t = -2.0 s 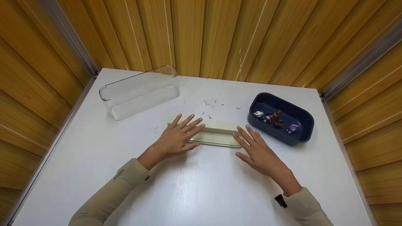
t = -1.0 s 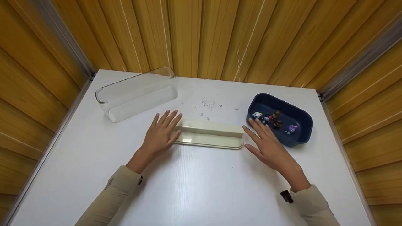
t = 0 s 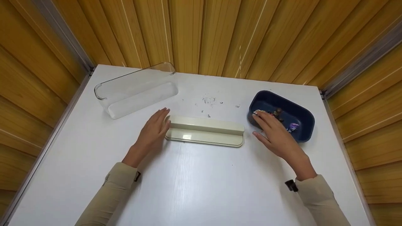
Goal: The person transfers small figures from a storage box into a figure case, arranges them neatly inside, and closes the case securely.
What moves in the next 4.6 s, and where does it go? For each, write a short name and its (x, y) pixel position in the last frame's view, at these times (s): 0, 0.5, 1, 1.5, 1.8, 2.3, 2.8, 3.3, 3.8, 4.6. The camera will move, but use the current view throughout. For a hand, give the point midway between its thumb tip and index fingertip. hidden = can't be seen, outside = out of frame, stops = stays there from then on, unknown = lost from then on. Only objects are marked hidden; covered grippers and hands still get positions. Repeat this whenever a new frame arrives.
right hand: (256, 126) (262, 121) (263, 115) (278, 110) (284, 109) (287, 108) (278, 111) (278, 114) (279, 114) (281, 112)

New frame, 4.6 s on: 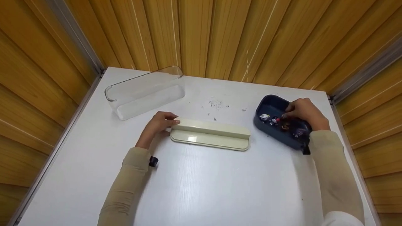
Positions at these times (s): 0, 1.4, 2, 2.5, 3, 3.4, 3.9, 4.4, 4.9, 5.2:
small brown-haired figure in dark outfit: (284, 116) (276, 105) (262, 108) (254, 117) (249, 122) (246, 125) (243, 127) (239, 130) (231, 131) (226, 133)
right hand: (288, 116) (280, 105) (267, 109) (258, 117) (253, 121) (250, 124) (245, 128) (242, 132) (234, 133) (228, 135)

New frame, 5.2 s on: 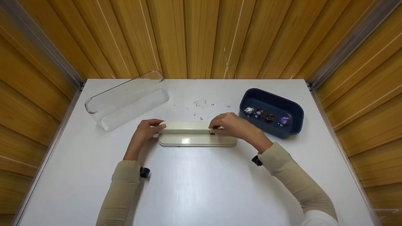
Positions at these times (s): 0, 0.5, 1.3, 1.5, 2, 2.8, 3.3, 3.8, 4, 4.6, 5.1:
small brown-haired figure in dark outfit: (212, 131) (202, 137) (180, 138) (175, 138) (168, 136) stops
right hand: (215, 132) (203, 139) (180, 141) (175, 140) (166, 137) (166, 136) (170, 136) (194, 126) (207, 123) (240, 107) (251, 111)

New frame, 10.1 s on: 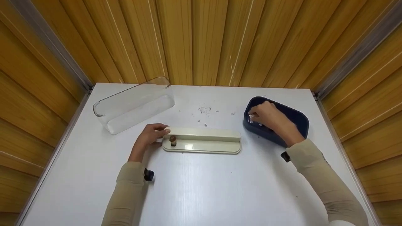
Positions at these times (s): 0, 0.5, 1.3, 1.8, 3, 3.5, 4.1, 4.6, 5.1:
small white-haired figure with blue base: (251, 118) (241, 119) (233, 123) (231, 126) (221, 131) (217, 130) (216, 131) (214, 133) (209, 135)
right hand: (254, 119) (244, 121) (237, 125) (234, 128) (224, 135) (218, 132) (218, 133) (217, 135) (211, 138)

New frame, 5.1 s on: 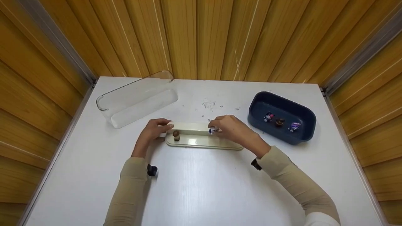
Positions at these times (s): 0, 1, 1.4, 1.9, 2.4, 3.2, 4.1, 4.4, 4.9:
small white-haired figure with blue base: (213, 131) (200, 139) (198, 139) (196, 141) (194, 141) (193, 139) (190, 139) (190, 142) (191, 142)
right hand: (215, 134) (202, 140) (201, 140) (199, 141) (199, 140) (198, 139) (197, 137) (195, 139) (195, 145)

